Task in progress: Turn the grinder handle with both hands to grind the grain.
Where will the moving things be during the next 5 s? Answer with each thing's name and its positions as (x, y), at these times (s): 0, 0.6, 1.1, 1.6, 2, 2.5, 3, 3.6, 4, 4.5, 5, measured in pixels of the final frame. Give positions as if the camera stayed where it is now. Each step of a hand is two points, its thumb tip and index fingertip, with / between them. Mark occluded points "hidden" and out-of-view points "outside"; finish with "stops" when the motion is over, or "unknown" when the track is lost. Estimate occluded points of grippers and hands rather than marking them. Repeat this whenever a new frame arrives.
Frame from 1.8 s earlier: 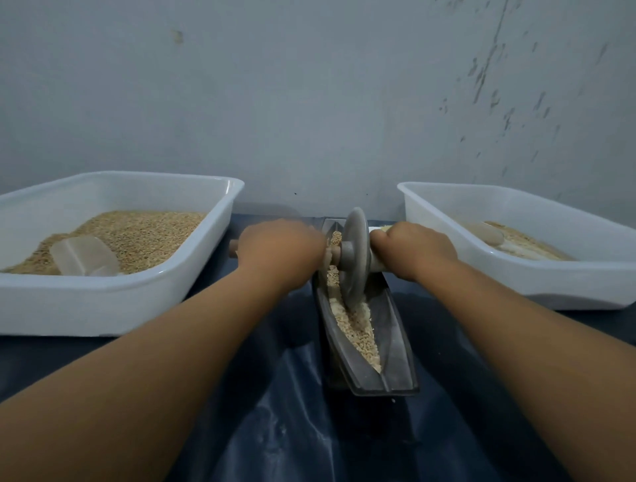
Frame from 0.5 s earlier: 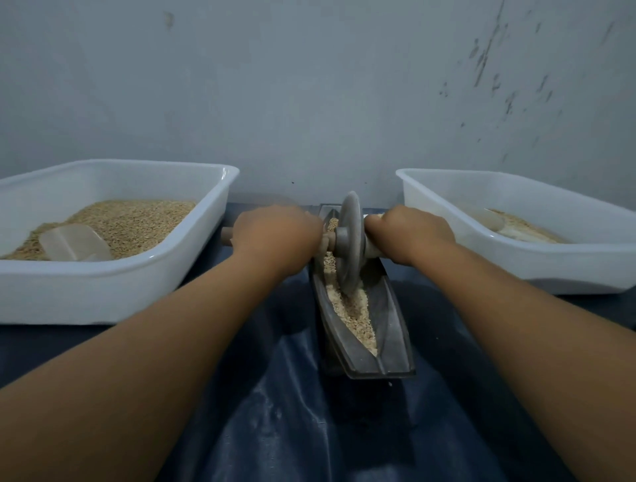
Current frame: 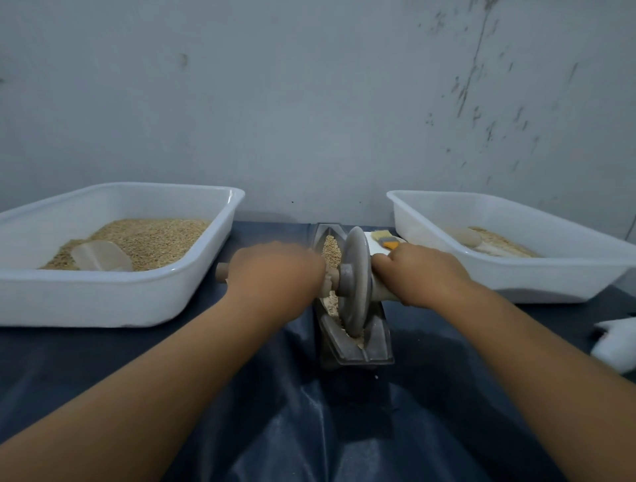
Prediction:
metal grinding wheel with wooden handle: (355, 281) (343, 254) (355, 281) (344, 261) (344, 262) (351, 278) (346, 259) (349, 277) (348, 277) (344, 254) (348, 273)
left hand: (297, 259)/(297, 263) (293, 247)/(298, 240) (292, 264)/(294, 262) (290, 256)/(298, 239) (290, 258)/(297, 247) (289, 272)/(300, 257) (294, 250)/(302, 248) (295, 266)/(296, 263) (292, 272)/(301, 263) (299, 241)/(304, 240) (297, 269)/(303, 260)
right hand: (375, 256)/(393, 279) (372, 240)/(377, 252) (389, 260)/(391, 270) (371, 241)/(379, 257) (371, 245)/(381, 259) (378, 250)/(389, 270) (371, 246)/(377, 252) (378, 251)/(388, 267) (379, 251)/(388, 267) (373, 243)/(374, 252) (377, 252)/(384, 267)

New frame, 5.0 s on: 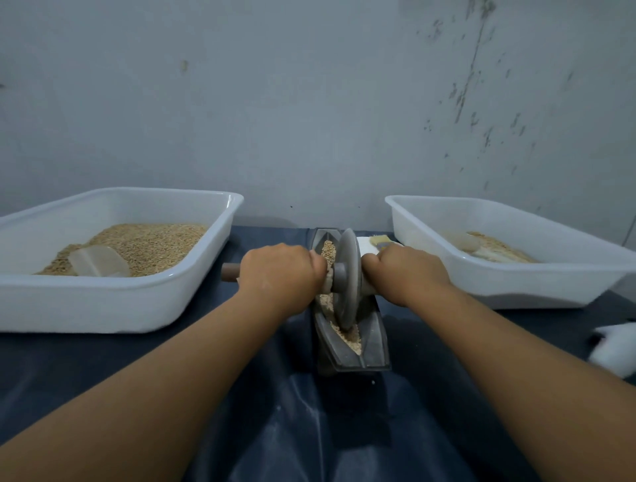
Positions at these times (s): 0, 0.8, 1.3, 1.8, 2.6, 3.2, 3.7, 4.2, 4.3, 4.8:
metal grinding wheel with wooden handle: (346, 278) (341, 267) (353, 292) (341, 259) (340, 250) (339, 259) (343, 267) (341, 273) (337, 263) (342, 290)
left hand: (295, 274)/(301, 264) (306, 245)/(298, 260) (320, 257)/(298, 284) (301, 253)/(302, 252) (302, 242)/(303, 241) (298, 249)/(303, 245) (304, 253)/(300, 252) (301, 267)/(294, 261) (294, 272)/(294, 263) (303, 263)/(284, 284)
right hand: (375, 257)/(382, 272) (367, 243)/(374, 262) (385, 285)/(390, 270) (366, 238)/(373, 262) (361, 233)/(371, 252) (358, 236)/(371, 255) (360, 248)/(376, 270) (364, 245)/(375, 266) (360, 236)/(370, 257) (365, 255)/(387, 283)

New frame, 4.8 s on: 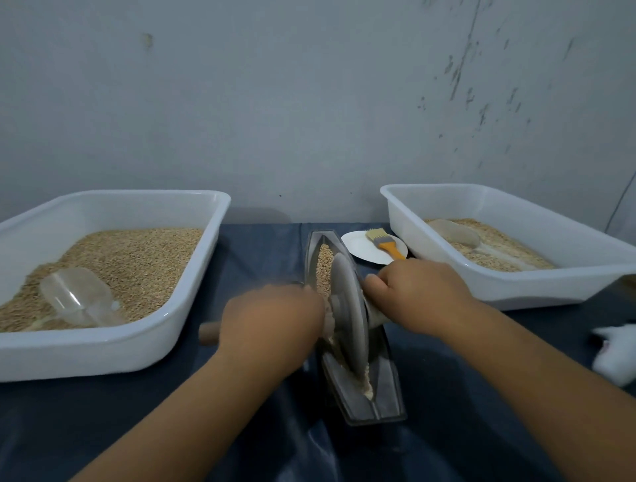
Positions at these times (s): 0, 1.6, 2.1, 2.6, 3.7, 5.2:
metal grinding wheel with wooden handle: (348, 314) (355, 310) (348, 302) (340, 288) (340, 282) (351, 309)
left hand: (306, 290)/(286, 310) (298, 284)/(280, 311) (298, 281)/(284, 297) (285, 282)/(274, 288) (292, 257)/(287, 264) (302, 282)/(286, 316)
right hand: (370, 271)/(394, 301) (376, 275)/(395, 299) (372, 270)/(389, 301) (366, 256)/(381, 286) (367, 248)/(375, 279) (378, 286)/(390, 308)

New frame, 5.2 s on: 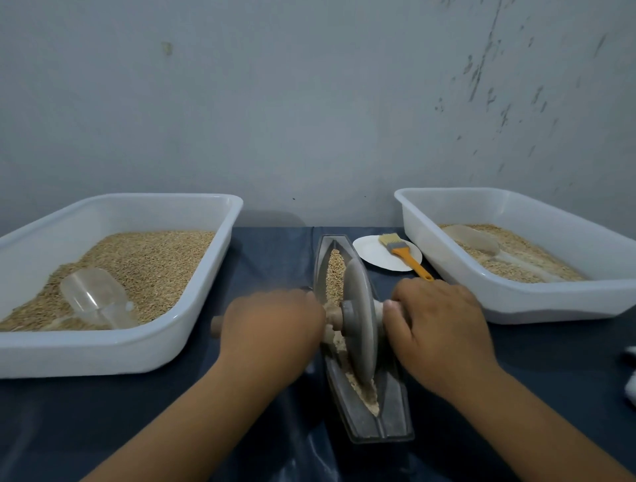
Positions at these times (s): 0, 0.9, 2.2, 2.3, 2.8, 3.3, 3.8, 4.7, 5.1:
metal grinding wheel with wooden handle: (359, 318) (359, 312) (355, 320) (352, 312) (353, 314) (359, 315) (358, 320) (361, 304) (351, 295)
left hand: (308, 289)/(291, 323) (309, 287)/(285, 317) (285, 310)/(270, 329) (280, 316)/(272, 320) (290, 297)/(278, 313) (294, 290)/(278, 318) (291, 294)/(277, 323) (301, 275)/(286, 289) (290, 278)/(287, 275)
right hand: (387, 295)/(400, 318) (412, 274)/(431, 313) (418, 279)/(430, 313) (414, 271)/(424, 307) (415, 270)/(426, 307) (424, 279)/(433, 317) (426, 280)/(439, 319) (420, 274)/(425, 310) (410, 261)/(417, 294)

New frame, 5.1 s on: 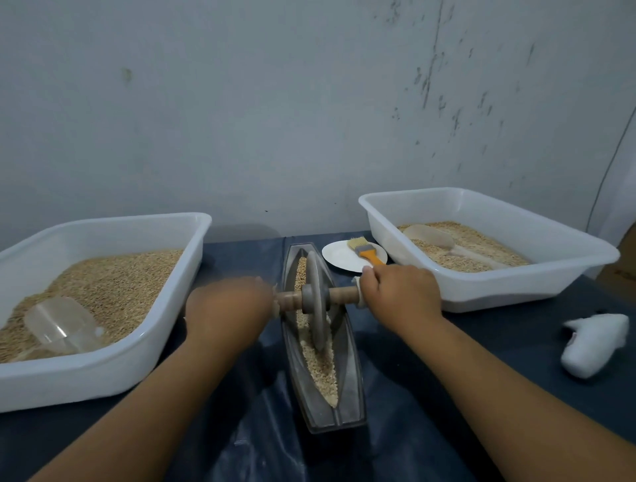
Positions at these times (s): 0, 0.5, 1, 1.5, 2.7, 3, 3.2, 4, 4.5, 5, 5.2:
metal grinding wheel with wooden handle: (315, 299) (314, 301) (307, 301) (316, 306) (310, 294) (315, 319) (311, 296) (316, 295) (316, 298) (320, 296) (324, 321)
left hand: (255, 288)/(253, 286) (256, 292)/(252, 297) (249, 316)/(244, 319) (258, 283)/(253, 299) (252, 295)/(245, 314) (254, 309)/(244, 338) (257, 286)/(249, 305) (266, 272)/(255, 294) (264, 273)/(255, 297) (273, 270)/(261, 297) (269, 300)/(253, 330)
right hand: (367, 262)/(378, 293) (368, 264)/(375, 293) (363, 264)/(373, 287) (372, 274)/(381, 299) (363, 263)/(371, 284) (378, 292)/(385, 308) (363, 266)/(371, 286) (370, 272)/(376, 292) (363, 266)/(373, 288) (368, 272)/(376, 298) (373, 284)/(389, 315)

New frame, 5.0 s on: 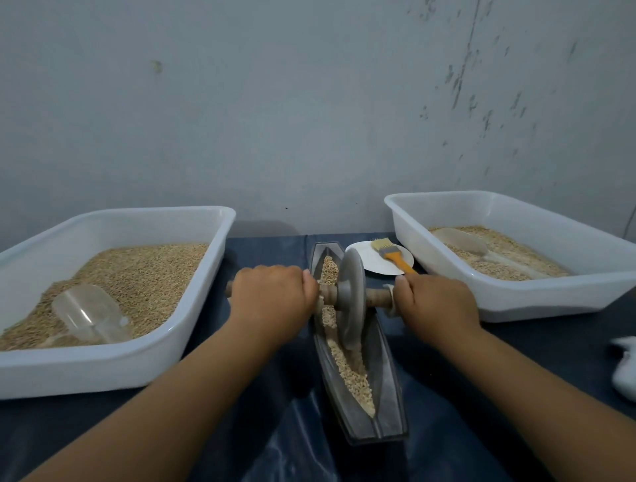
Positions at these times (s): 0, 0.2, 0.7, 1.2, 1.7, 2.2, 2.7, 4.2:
metal grinding wheel with wooden handle: (350, 297) (356, 324) (341, 271) (351, 305) (340, 277) (355, 311) (350, 315) (341, 277)
left hand: (303, 268)/(289, 295) (301, 299)/(282, 329) (309, 252)/(297, 277) (312, 275)/(293, 305) (298, 261)/(290, 270) (311, 279)/(294, 309) (299, 285)/(284, 319) (305, 252)/(296, 275)
right hand: (400, 275)/(407, 303) (410, 288)/(424, 322) (376, 246)/(382, 274) (385, 272)/(400, 310) (381, 251)/(386, 277) (394, 284)/(409, 311) (392, 274)/(408, 308) (379, 250)/(383, 274)

